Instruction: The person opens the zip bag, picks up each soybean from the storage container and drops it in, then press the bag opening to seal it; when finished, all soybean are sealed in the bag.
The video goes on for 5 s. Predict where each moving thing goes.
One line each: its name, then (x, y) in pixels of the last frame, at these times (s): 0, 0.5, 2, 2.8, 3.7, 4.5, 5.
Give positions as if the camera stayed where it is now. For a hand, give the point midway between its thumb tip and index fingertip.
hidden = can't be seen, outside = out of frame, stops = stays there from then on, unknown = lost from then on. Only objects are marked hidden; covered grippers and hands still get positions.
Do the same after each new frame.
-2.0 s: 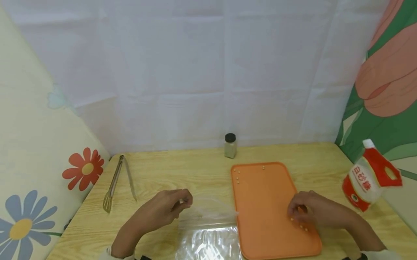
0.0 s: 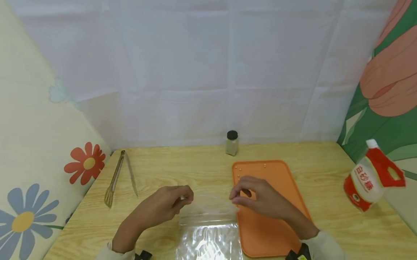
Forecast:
soybean: hidden hidden (301, 225) (299, 223) (257, 201) (227, 205) hidden
right hand: (220, 198) (217, 198) (284, 223) (283, 221) (245, 199) (216, 203) (240, 186)

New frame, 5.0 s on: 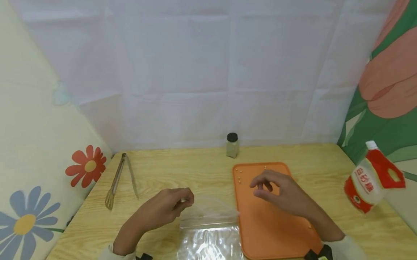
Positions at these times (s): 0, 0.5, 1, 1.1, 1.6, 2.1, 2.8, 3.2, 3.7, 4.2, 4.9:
soybean: (310, 227) (310, 227) (309, 226) (308, 226) (307, 226) (306, 222) (298, 217) (264, 211) (236, 196) (227, 204) hidden
right hand: (240, 188) (278, 204) (290, 223) (291, 224) (290, 224) (289, 220) (281, 216) (251, 209) (224, 196) (215, 202) (235, 170)

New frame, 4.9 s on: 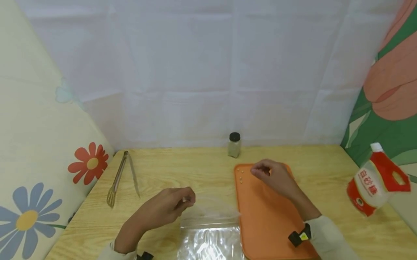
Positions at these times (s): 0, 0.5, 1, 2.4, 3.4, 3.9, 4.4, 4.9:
soybean: (241, 181) (241, 181) (242, 181) (222, 198) hidden hidden hidden hidden
right hand: (237, 170) (226, 178) (227, 180) (210, 195) (226, 169) (225, 176) stops

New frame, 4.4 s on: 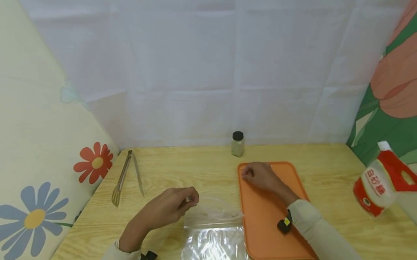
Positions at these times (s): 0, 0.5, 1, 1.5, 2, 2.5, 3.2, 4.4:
soybean: (243, 177) (240, 177) (241, 170) (232, 190) (224, 206) hidden hidden hidden
soybean: (271, 168) (271, 168) (271, 168) (271, 168) (271, 168) (271, 168) (271, 168) (262, 163)
right hand: (229, 175) (226, 176) (227, 169) (220, 187) (212, 202) (243, 160) (256, 165) (247, 162)

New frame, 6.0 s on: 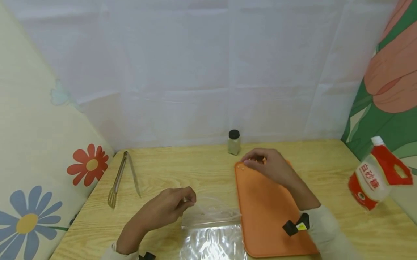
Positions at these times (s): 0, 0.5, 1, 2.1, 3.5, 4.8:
soybean: (268, 163) (268, 163) (267, 163) (253, 160) hidden hidden
right hand: (229, 162) (253, 158) (253, 161) (239, 160) (220, 177) (228, 168)

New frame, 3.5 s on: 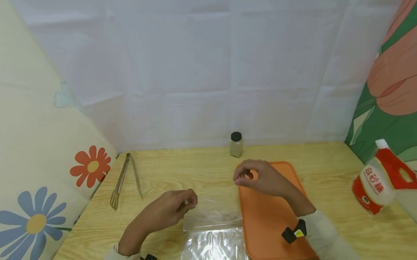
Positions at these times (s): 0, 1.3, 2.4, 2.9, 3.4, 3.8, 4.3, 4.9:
soybean: hidden (244, 172) (224, 202) (222, 205) hidden hidden hidden hidden
right hand: (222, 180) (230, 170) (212, 199) (211, 201) (226, 166) (227, 166) (225, 168) (227, 163)

